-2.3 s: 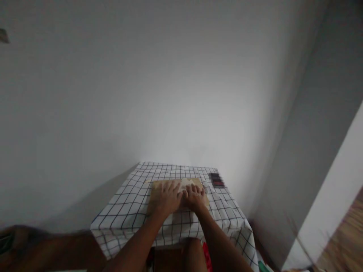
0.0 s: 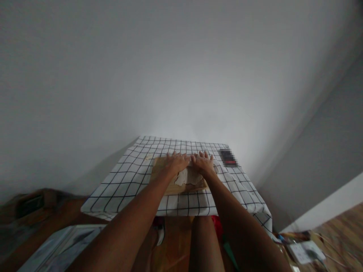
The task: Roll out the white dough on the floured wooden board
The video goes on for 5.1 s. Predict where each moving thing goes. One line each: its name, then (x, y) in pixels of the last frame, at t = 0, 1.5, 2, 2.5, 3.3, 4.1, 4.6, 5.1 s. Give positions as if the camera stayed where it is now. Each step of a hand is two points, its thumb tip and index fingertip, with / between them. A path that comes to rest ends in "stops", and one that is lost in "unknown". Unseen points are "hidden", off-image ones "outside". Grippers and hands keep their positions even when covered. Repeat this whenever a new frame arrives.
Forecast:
wooden rolling pin: (190, 163) (190, 157) (190, 159) (189, 162) (188, 165) (188, 174) (188, 177) (188, 180)
left hand: (189, 158)/(187, 157) (189, 148)/(185, 150) (190, 152)/(186, 153) (187, 156)/(185, 158) (186, 160)/(187, 159) (187, 171)/(188, 161) (185, 178)/(186, 167) (184, 183)/(186, 170)
right hand: (193, 157)/(194, 156) (191, 150)/(194, 150) unknown

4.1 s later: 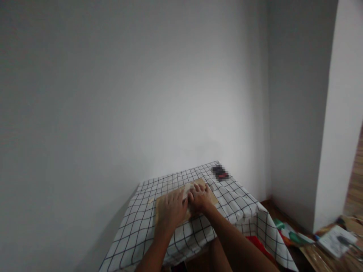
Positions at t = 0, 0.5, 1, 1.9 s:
wooden rolling pin: (188, 202) (189, 205) (189, 207) (189, 213)
left hand: (186, 199)/(185, 190) (186, 207)/(185, 196) (186, 212)/(185, 199) (187, 224)/(186, 206)
right hand: (190, 193)/(191, 190) (189, 202)/(192, 193) (191, 206)/(192, 196) (192, 214)/(193, 201)

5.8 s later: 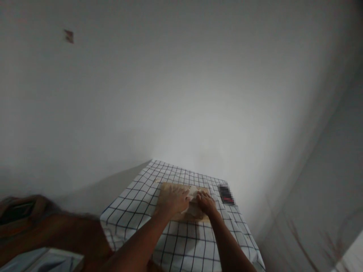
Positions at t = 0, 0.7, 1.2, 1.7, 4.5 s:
wooden rolling pin: (192, 202) (193, 213) (193, 197) (193, 190) (199, 191)
left hand: (189, 198)/(189, 192) (189, 218)/(192, 201) (192, 191)/(192, 189) (194, 177)/(190, 180) (194, 182)/(192, 181)
right hand: (199, 200)/(195, 196) (198, 208)/(198, 200) (197, 193)/(196, 189) (195, 178)/(194, 178) (206, 186)/(206, 187)

